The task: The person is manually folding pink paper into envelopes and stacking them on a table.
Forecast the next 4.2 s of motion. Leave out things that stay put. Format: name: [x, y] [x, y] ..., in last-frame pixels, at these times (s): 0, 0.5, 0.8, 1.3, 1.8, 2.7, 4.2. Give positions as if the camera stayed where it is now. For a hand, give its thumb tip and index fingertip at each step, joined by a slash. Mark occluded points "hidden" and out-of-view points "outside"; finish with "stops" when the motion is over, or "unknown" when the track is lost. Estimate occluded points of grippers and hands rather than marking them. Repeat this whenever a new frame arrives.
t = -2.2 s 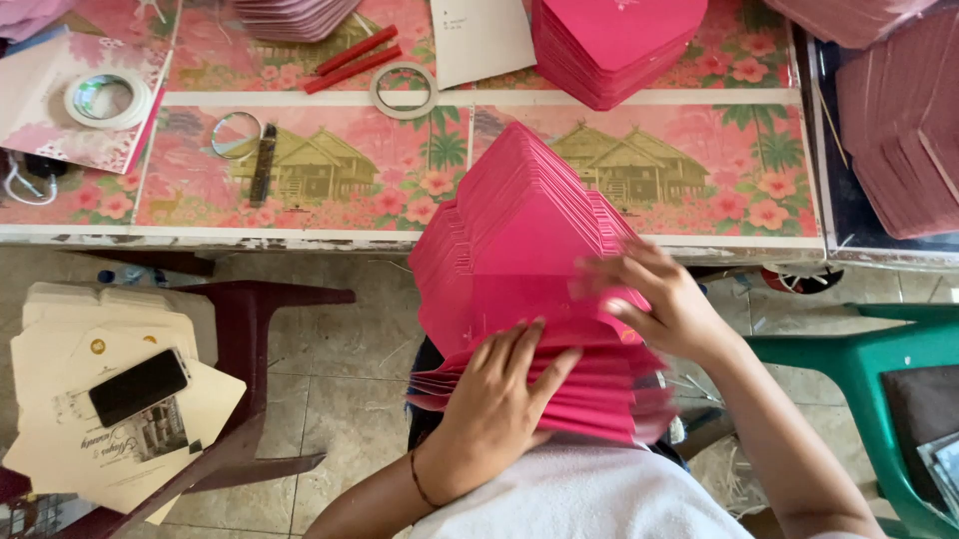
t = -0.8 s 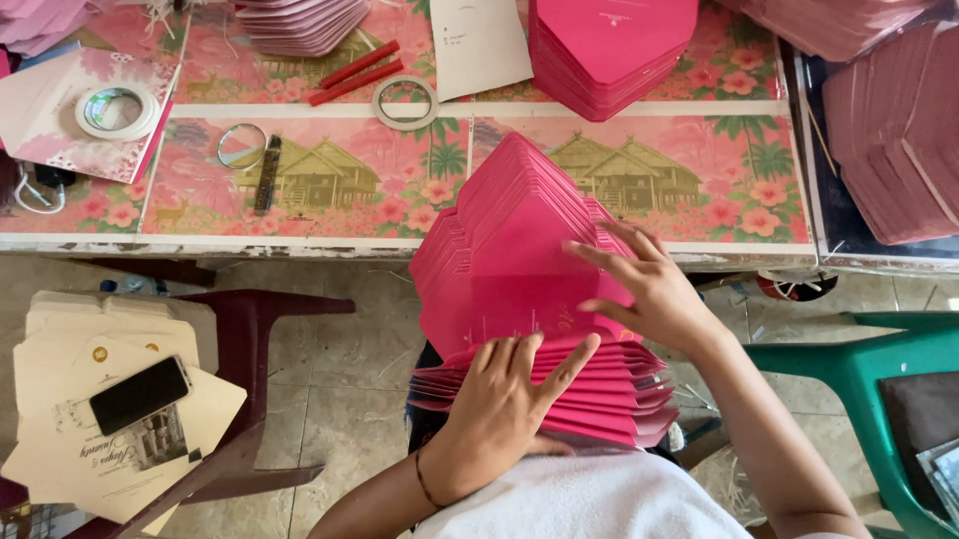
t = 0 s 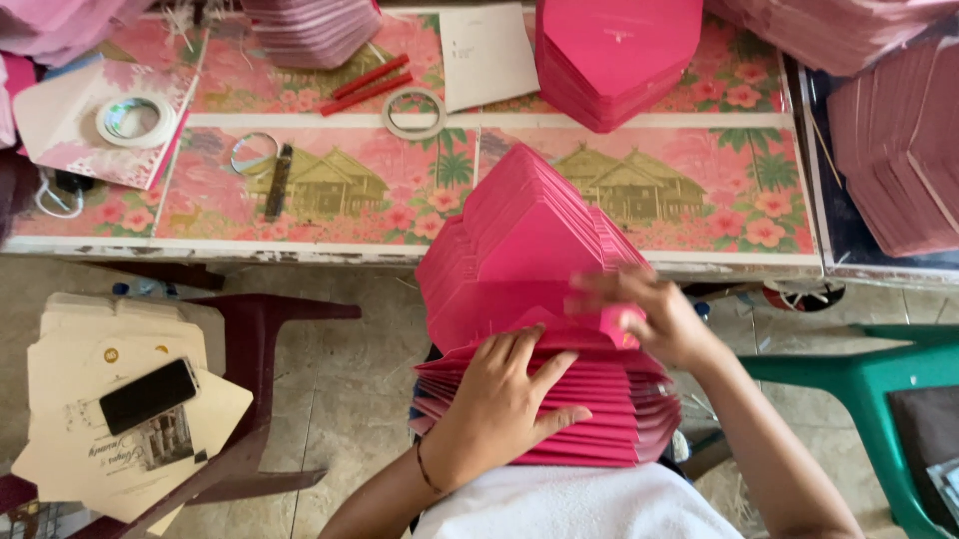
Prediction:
stack of flat pink envelope blanks: [521, 255] [520, 251] [521, 250] [520, 248] [522, 250] [517, 235] [521, 245]
left hand: [590, 414]/[571, 352] [587, 405]/[559, 355] [583, 403]/[557, 357] [586, 401]/[576, 349] [591, 409]/[579, 329] [590, 416]/[561, 351] [593, 417]/[560, 366]
right hand: [621, 320]/[574, 303] [563, 314]/[556, 251] [600, 336]/[565, 305] [598, 297]/[570, 275] [575, 303]/[567, 242] [571, 283]/[619, 286] [587, 347]/[565, 318]

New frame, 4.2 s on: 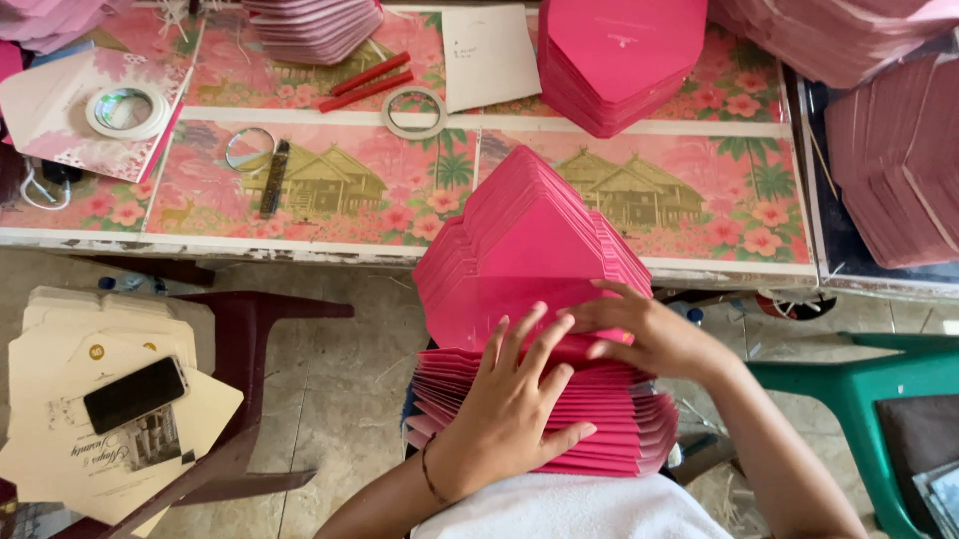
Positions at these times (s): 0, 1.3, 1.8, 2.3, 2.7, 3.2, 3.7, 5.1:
left hand: [597, 428]/[563, 375] [595, 427]/[560, 364] [594, 430]/[564, 364] [595, 433]/[571, 374] [594, 432]/[565, 365] [600, 433]/[605, 349] [600, 435]/[578, 342] [600, 444]/[571, 351]
right hand: [589, 356]/[567, 326] [576, 308]/[564, 254] [580, 303]/[601, 326] [581, 297]/[578, 284] [584, 297]/[573, 255] [570, 310]/[561, 251] [569, 309]/[568, 243] [596, 315]/[644, 339]

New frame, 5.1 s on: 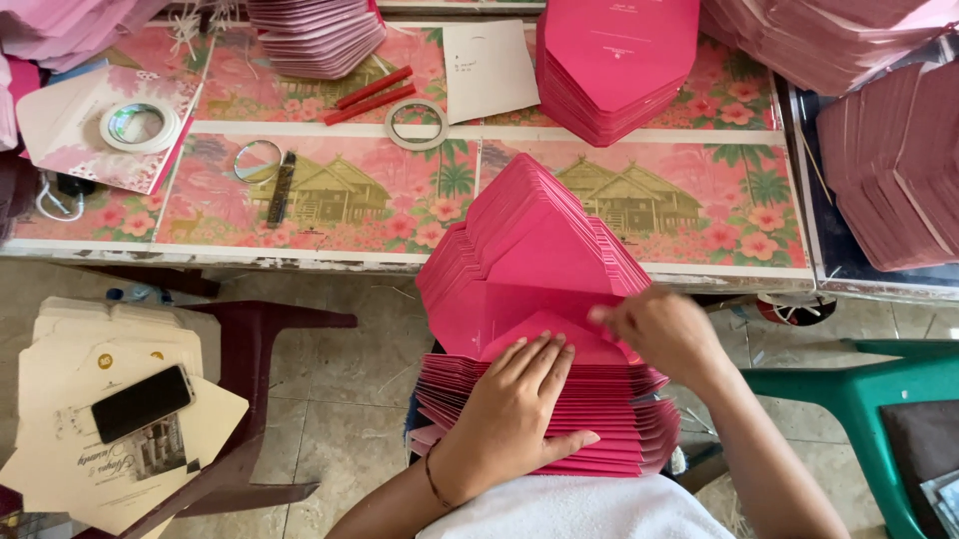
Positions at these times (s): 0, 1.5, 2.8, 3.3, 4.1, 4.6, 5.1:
left hand: [600, 440]/[570, 349] [601, 439]/[575, 372] [608, 443]/[599, 340] [601, 438]/[591, 345] [599, 444]/[572, 352] [593, 446]/[569, 377] [591, 453]/[568, 383]
right hand: [595, 316]/[643, 338] [586, 345]/[559, 323] [574, 304]/[551, 267] [578, 293]/[562, 260] [574, 311]/[571, 298] [574, 294]/[566, 262] [577, 317]/[556, 262]

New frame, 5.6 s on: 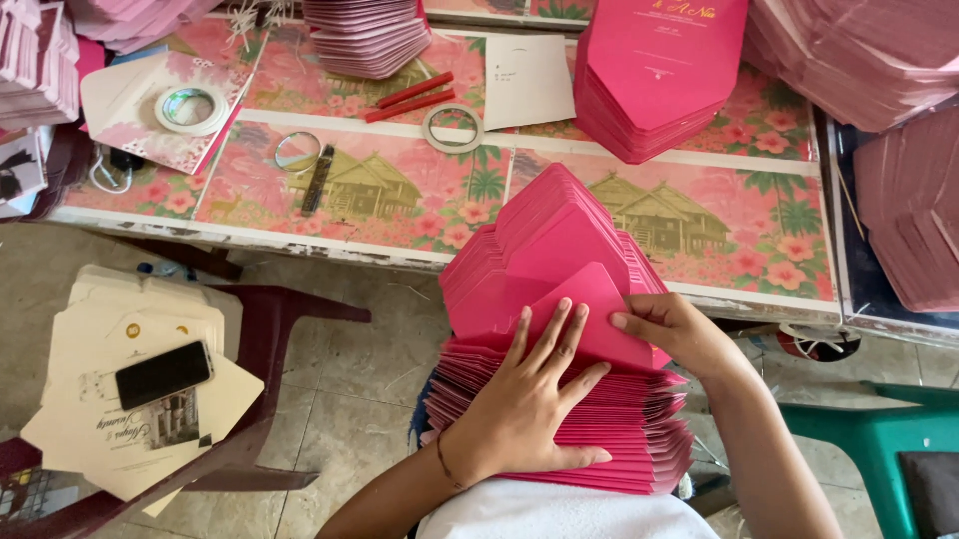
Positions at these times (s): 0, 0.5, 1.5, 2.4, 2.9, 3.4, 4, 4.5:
left hand: [608, 459]/[612, 363] [615, 449]/[583, 384] [616, 446]/[588, 349] [617, 453]/[588, 364] [617, 447]/[626, 347] [618, 447]/[600, 350] [618, 449]/[609, 350] [619, 449]/[588, 353]
right hand: [611, 320]/[626, 343] [599, 315]/[590, 276] [595, 314]/[588, 263] [592, 300]/[584, 248] [590, 304]/[582, 242] [603, 302]/[592, 265] [598, 294]/[588, 245] [606, 298]/[597, 255]

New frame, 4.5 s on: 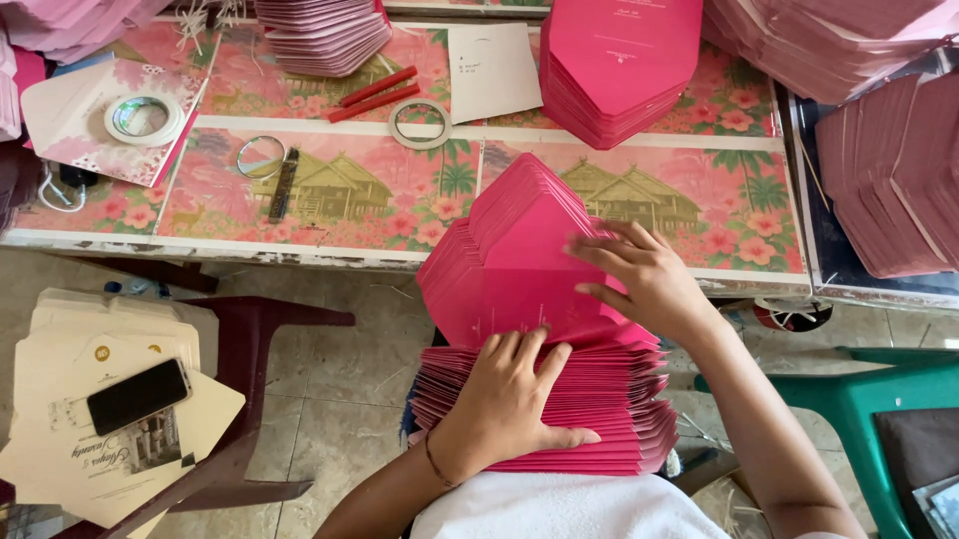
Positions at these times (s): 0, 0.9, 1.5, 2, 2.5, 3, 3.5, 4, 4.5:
left hand: [598, 440]/[563, 346] [596, 443]/[561, 353] [599, 442]/[559, 350] [598, 440]/[554, 335] [598, 441]/[558, 335] [600, 440]/[562, 350] [597, 444]/[560, 346] [598, 439]/[559, 339] [596, 443]/[562, 322]
right hand: [579, 289]/[567, 247] [591, 317]/[579, 299] [580, 279]/[590, 294] [581, 245]/[609, 265] [577, 256]/[601, 273] [571, 317]/[556, 306] [594, 306]/[569, 287] [582, 297]/[567, 259] [586, 294]/[571, 253]

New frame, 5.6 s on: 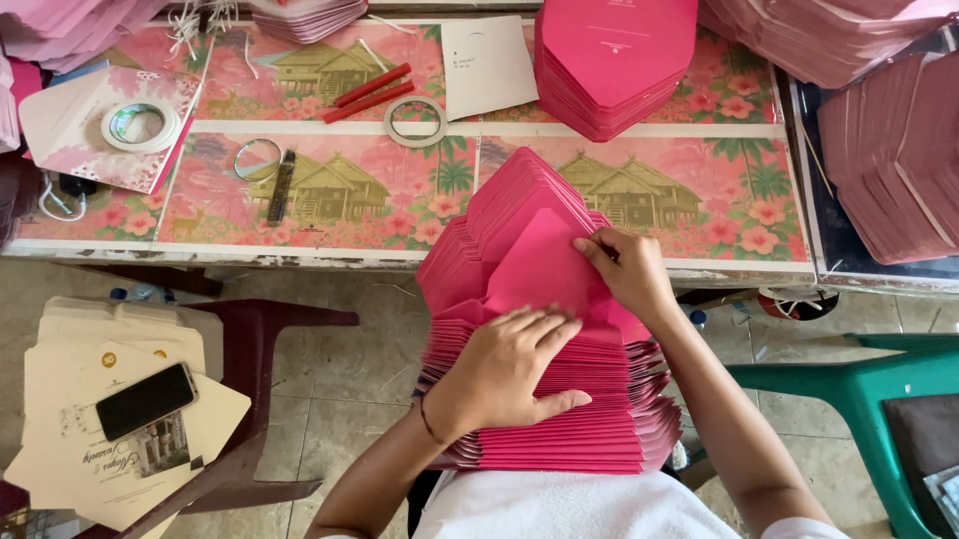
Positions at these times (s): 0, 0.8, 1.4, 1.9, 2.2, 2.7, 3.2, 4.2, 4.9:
left hand: [589, 404]/[585, 322] [589, 404]/[554, 353] [589, 407]/[571, 334] [590, 406]/[556, 345] [591, 407]/[554, 322] [589, 400]/[554, 342] [592, 406]/[549, 344] [589, 409]/[582, 313] [596, 401]/[555, 333]
right hand: [578, 244]/[588, 256] [574, 293]/[562, 253] [571, 282]/[600, 295] [567, 272]/[565, 261] [572, 281]/[556, 230] [580, 283]/[567, 236] [580, 282]/[566, 242] [570, 289]/[590, 298] [574, 241]/[578, 203]

